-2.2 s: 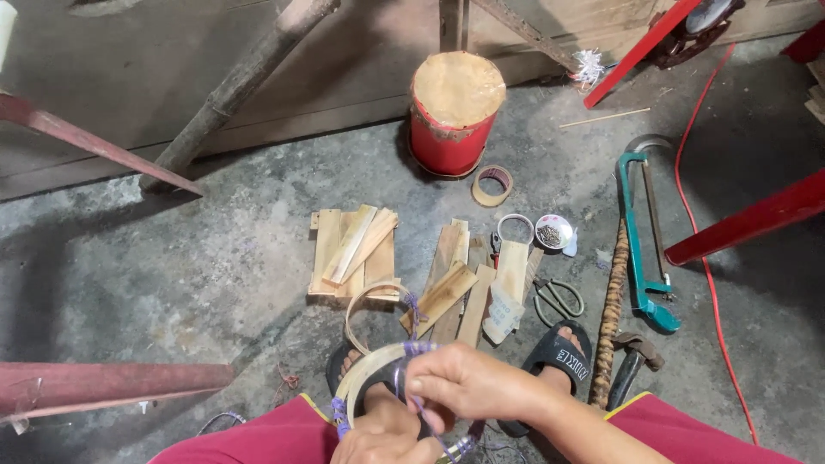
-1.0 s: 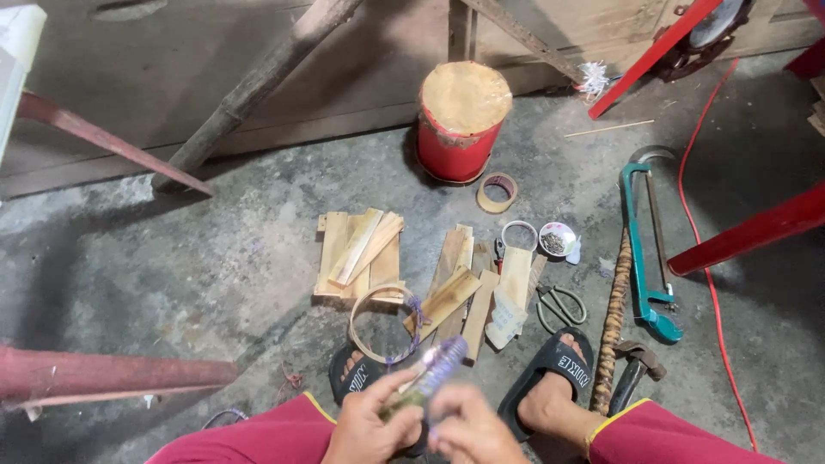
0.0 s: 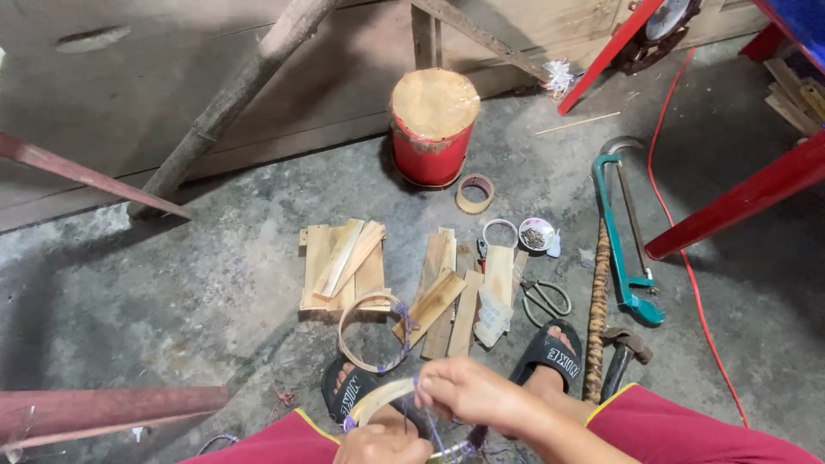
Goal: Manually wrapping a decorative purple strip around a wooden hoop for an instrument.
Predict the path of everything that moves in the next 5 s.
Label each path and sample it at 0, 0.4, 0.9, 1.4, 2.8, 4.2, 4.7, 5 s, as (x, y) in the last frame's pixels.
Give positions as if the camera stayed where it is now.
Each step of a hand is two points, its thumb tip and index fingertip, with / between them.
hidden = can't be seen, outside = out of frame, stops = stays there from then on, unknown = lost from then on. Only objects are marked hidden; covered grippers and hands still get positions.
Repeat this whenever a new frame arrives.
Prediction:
wooden hoop with purple wrapping: (410, 423) (408, 413) (399, 375) (398, 360) (394, 398) (397, 366) (402, 369) (401, 393)
thin purple strip: (427, 412) (421, 408) (407, 323) (403, 386) (411, 392) (404, 409) (422, 412) (421, 425)
left hand: (415, 458)/(416, 461) (422, 449)/(414, 452) (405, 409)/(404, 399) (389, 381)/(389, 383) (437, 439)/(425, 440) (388, 392)/(390, 386) (403, 404)/(398, 411) (426, 433)/(418, 437)
right hand: (421, 389)/(422, 411) (408, 374)/(414, 394) (420, 331)/(411, 333) (405, 406)/(409, 417) (399, 371)/(421, 381) (410, 423)/(413, 436) (439, 419)/(440, 449) (421, 405)/(436, 430)

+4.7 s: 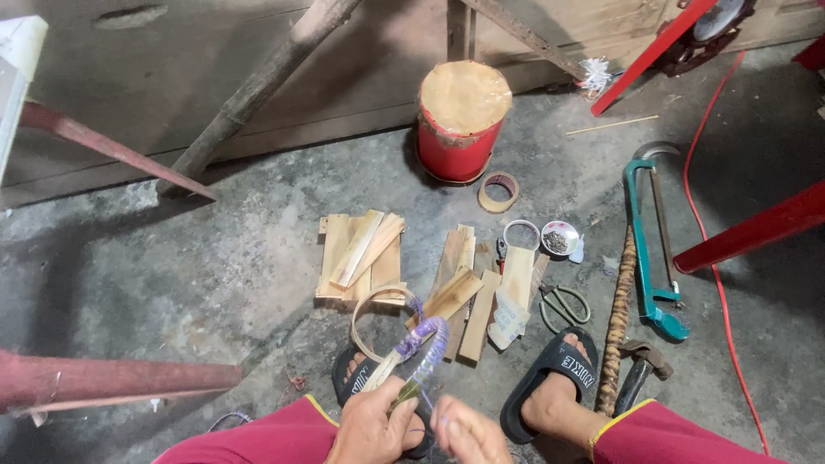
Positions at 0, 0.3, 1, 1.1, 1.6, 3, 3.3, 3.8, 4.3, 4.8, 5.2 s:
wooden hoop with purple wrapping: (412, 363) (410, 387) (400, 389) (399, 369) (399, 363) (404, 385) (408, 391) (429, 383) (411, 358) (426, 366) (418, 404)
thin purple strip: (432, 410) (430, 423) (421, 341) (420, 353) (416, 396) (471, 450) (454, 405) (440, 411) (427, 417) (437, 399) hidden
left hand: (412, 399)/(406, 405) (433, 430)/(424, 432) (429, 426)/(425, 403) (412, 406)/(409, 389) (387, 372)/(387, 372) (436, 434)/(401, 427) (452, 444)/(426, 420) (421, 412)/(418, 394) (403, 387)/(401, 383) (417, 396)/(403, 395) (453, 444)/(438, 419)
right hand: (449, 419)/(448, 448) (431, 403)/(445, 429) (433, 304)/(424, 316) (474, 252)/(467, 247) (416, 397)/(411, 406) (424, 390)/(437, 419) (403, 371)/(417, 386) (458, 277)/(448, 271) (433, 417)/(428, 440) (463, 413)/(456, 438) (444, 413)/(441, 436)

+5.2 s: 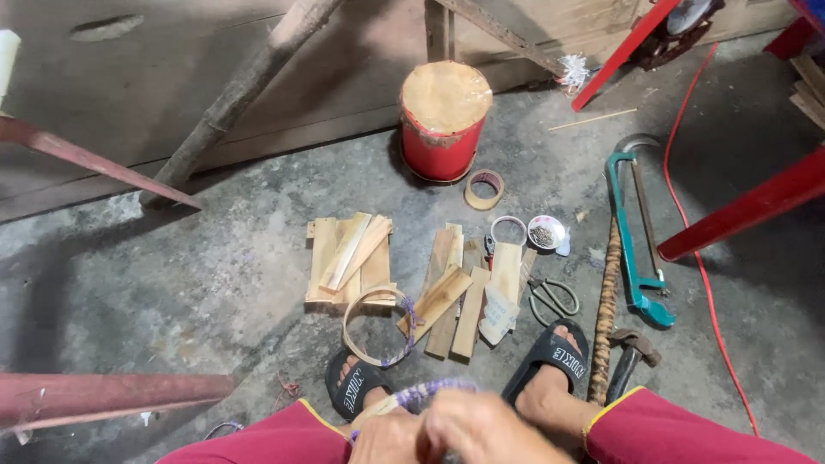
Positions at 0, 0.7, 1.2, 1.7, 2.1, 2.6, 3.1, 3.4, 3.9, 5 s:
wooden hoop with purple wrapping: (412, 406) (410, 393) (418, 370) (403, 370) (448, 386) (412, 372) (430, 399) (422, 395) (414, 388) (426, 367)
thin purple strip: hidden hidden (417, 440) (442, 415) (481, 410) (444, 427) (429, 413) (418, 402) (448, 399) (470, 431)
left hand: (448, 444)/(433, 419) (430, 427)/(425, 415) (409, 389)/(404, 382) (394, 374)/(393, 371) (411, 408)/(412, 410) (430, 419)/(423, 425) (414, 406)/(415, 414) (450, 455)/(442, 458) (454, 439)/(442, 429) (422, 420)/(404, 430)
right hand: (436, 413)/(435, 435) (433, 323)/(436, 331) (414, 414)/(406, 411) (409, 438)/(409, 447) (491, 420)/(476, 452) (470, 366)/(473, 385) (423, 449)/outside (401, 385)/(418, 413) (391, 364)/(404, 391) (484, 435)/(473, 455)

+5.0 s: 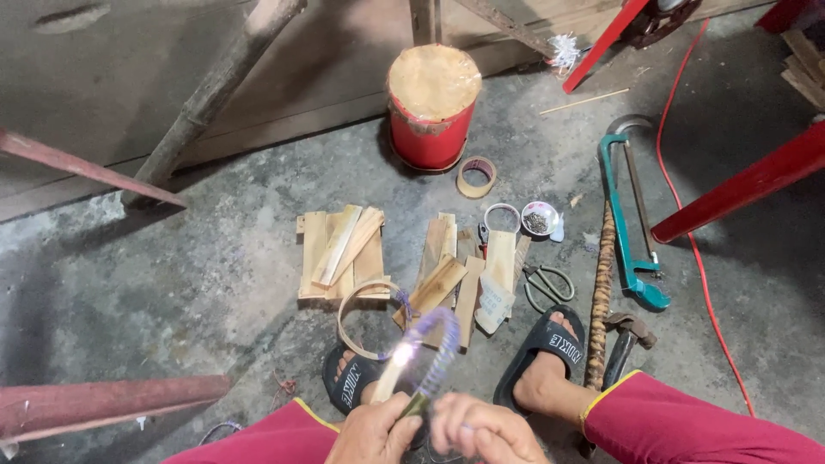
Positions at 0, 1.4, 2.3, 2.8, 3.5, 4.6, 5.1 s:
wooden hoop with purple wrapping: (420, 365) (419, 371) (438, 375) (430, 395) (402, 409) (436, 379) (432, 388)
thin purple strip: (464, 433) hidden (442, 420) (429, 409) (414, 395) (440, 452) (467, 448)
left hand: (416, 419)/(399, 429) (412, 404)/(409, 376) (418, 419)/(422, 426) (438, 441)/(420, 437) (448, 445)/(443, 422) (423, 417)/(431, 410) (425, 433)/(414, 437)
right hand: (478, 438)/(468, 457) (461, 354)/(451, 372) (454, 458)/outside unknown

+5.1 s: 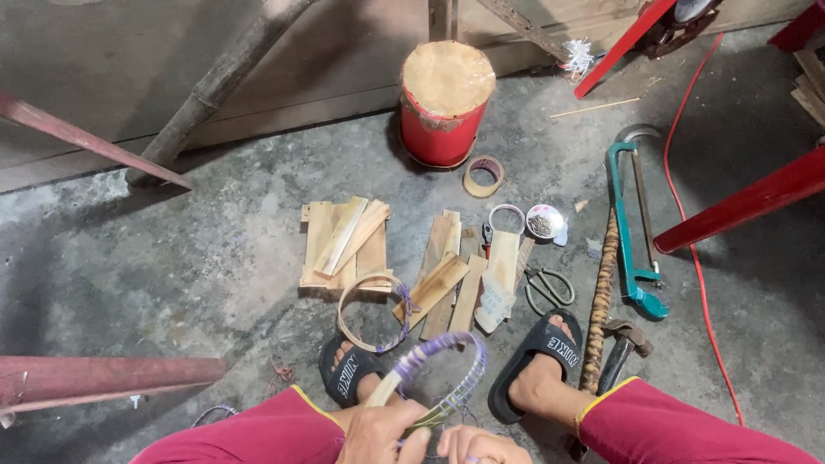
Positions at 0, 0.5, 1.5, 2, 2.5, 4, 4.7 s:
wooden hoop with purple wrapping: (432, 384) (435, 393) (418, 385) (442, 380) (429, 365) (431, 372) (427, 357)
thin purple strip: (467, 445) (449, 425) (421, 394) (427, 400) (434, 409) (417, 398) (418, 400)
left hand: (423, 428)/(412, 431) (435, 435)/(407, 447) (397, 376)/(398, 380) (416, 401)/(415, 410) (420, 402)/(422, 397) (408, 381)/(406, 393) (417, 397)/(429, 392)
right hand: (471, 458)/outside (449, 441)/(462, 449) (425, 411)/(420, 387) (438, 425)/(427, 442) (457, 435)/(455, 461) (431, 428)/(420, 425) (438, 446)/(414, 423)

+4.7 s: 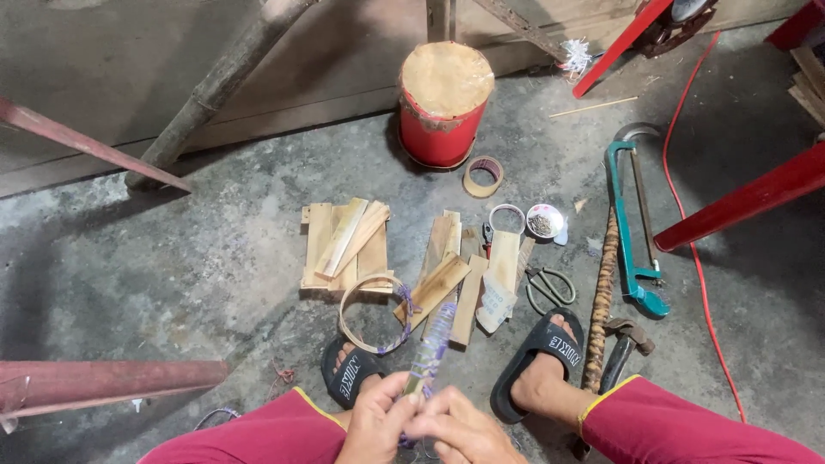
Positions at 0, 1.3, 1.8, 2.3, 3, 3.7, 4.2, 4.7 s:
wooden hoop with purple wrapping: (431, 358) (445, 376) (449, 380) (454, 377) (458, 374) (459, 377) (460, 375) (452, 375)
thin purple strip: (423, 402) (438, 412) (441, 419) (457, 400) (462, 402) (462, 402) (455, 399) hidden
left hand: (421, 398)/(432, 394) (429, 401)/(442, 398) (430, 407)/(430, 422) (439, 421)/(450, 424) (441, 425)/(448, 436) (443, 426)/(451, 436) (441, 428)/(447, 443) (434, 422)/(455, 418)
right hand: (443, 448)/(418, 425) (438, 438)/(440, 441) (436, 447)/(431, 444) (470, 399)/(464, 396) (476, 396)/(467, 384) (471, 397)/(465, 396) (462, 404)/(449, 402) (435, 437)/(431, 440)

